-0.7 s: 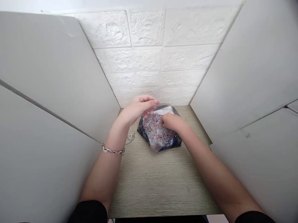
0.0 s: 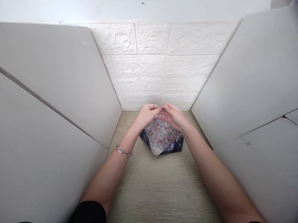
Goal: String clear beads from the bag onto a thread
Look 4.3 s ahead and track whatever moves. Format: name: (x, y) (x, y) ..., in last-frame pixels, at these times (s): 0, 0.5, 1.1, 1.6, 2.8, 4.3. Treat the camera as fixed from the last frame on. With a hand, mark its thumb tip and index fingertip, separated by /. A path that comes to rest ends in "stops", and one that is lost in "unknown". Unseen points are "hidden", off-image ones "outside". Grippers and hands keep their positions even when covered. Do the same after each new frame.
thread strung with clear beads: (159, 116) (130, 122) (129, 122) (156, 117) (129, 123) (129, 123)
left hand: (164, 109)/(162, 114) (162, 109)/(161, 113) (161, 110)/(160, 114) (161, 108)/(161, 113) (158, 102)/(157, 105) (167, 109)/(166, 113)
right hand: (164, 106)/(164, 108) (161, 107)/(162, 109) (160, 107)/(161, 109) (160, 109)/(159, 110) (167, 125)/(167, 129) (165, 108)/(165, 108)

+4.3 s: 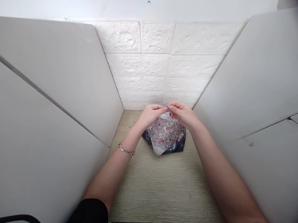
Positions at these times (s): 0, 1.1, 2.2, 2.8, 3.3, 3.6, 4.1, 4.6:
left hand: (170, 108)/(169, 112) (168, 108)/(166, 113) (165, 105)/(168, 108) (163, 105)/(165, 108) (165, 108)/(166, 112) (167, 110)/(168, 113) stops

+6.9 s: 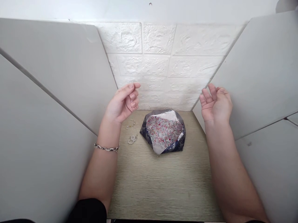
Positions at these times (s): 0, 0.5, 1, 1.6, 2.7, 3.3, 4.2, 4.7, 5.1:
thread strung with clear beads: (132, 134) (133, 134) (134, 135) (136, 141) stops
left hand: (134, 82)/(141, 86) (129, 80)/(134, 71) (129, 109)/(131, 112) (166, 106)/(168, 95) (163, 107)/(161, 113) (164, 106)/(161, 112) (167, 108)/(164, 114) stops
right hand: (221, 88)/(216, 89) (215, 92)/(212, 93) (217, 87)/(212, 89) (166, 108)/(165, 113) (165, 119)/(164, 120) (167, 131)/(164, 132) (168, 109)/(168, 108) stops

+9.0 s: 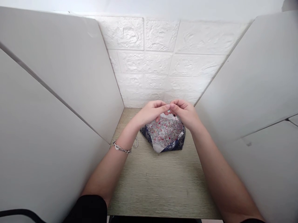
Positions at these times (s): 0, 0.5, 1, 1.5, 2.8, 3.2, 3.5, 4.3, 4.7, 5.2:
left hand: (171, 105)/(168, 112) (169, 104)/(167, 109) (166, 102)/(165, 106) (167, 104)/(166, 108) (170, 110)/(167, 116) (169, 109)/(166, 116) (169, 110)/(165, 117) (169, 107)/(165, 117) (170, 105)/(169, 113) (170, 105)/(171, 112)
right hand: (169, 105)/(169, 108) (166, 111)/(165, 113) (168, 128)/(165, 130) (168, 127)/(165, 129) (170, 108)/(169, 108) (169, 109)/(169, 108) (169, 109)/(168, 108) (167, 111)/(166, 110) (168, 107)/(168, 109) (170, 106)/(170, 108)

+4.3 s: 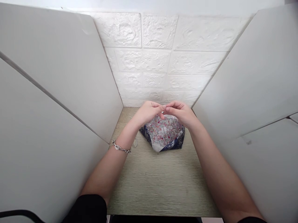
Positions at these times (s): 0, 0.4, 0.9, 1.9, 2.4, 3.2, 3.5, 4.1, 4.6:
left hand: (167, 106)/(164, 117) (169, 104)/(168, 111) (169, 104)/(169, 111) (165, 108)/(165, 111) (164, 106)/(165, 109) (166, 109)/(167, 114) (166, 109)/(167, 114) stops
right hand: (165, 109)/(165, 109) (166, 106)/(167, 108) (168, 104)/(168, 107) (168, 123)/(168, 125) (167, 124)/(168, 127) (169, 107)/(168, 106) (169, 108)/(167, 106) stops

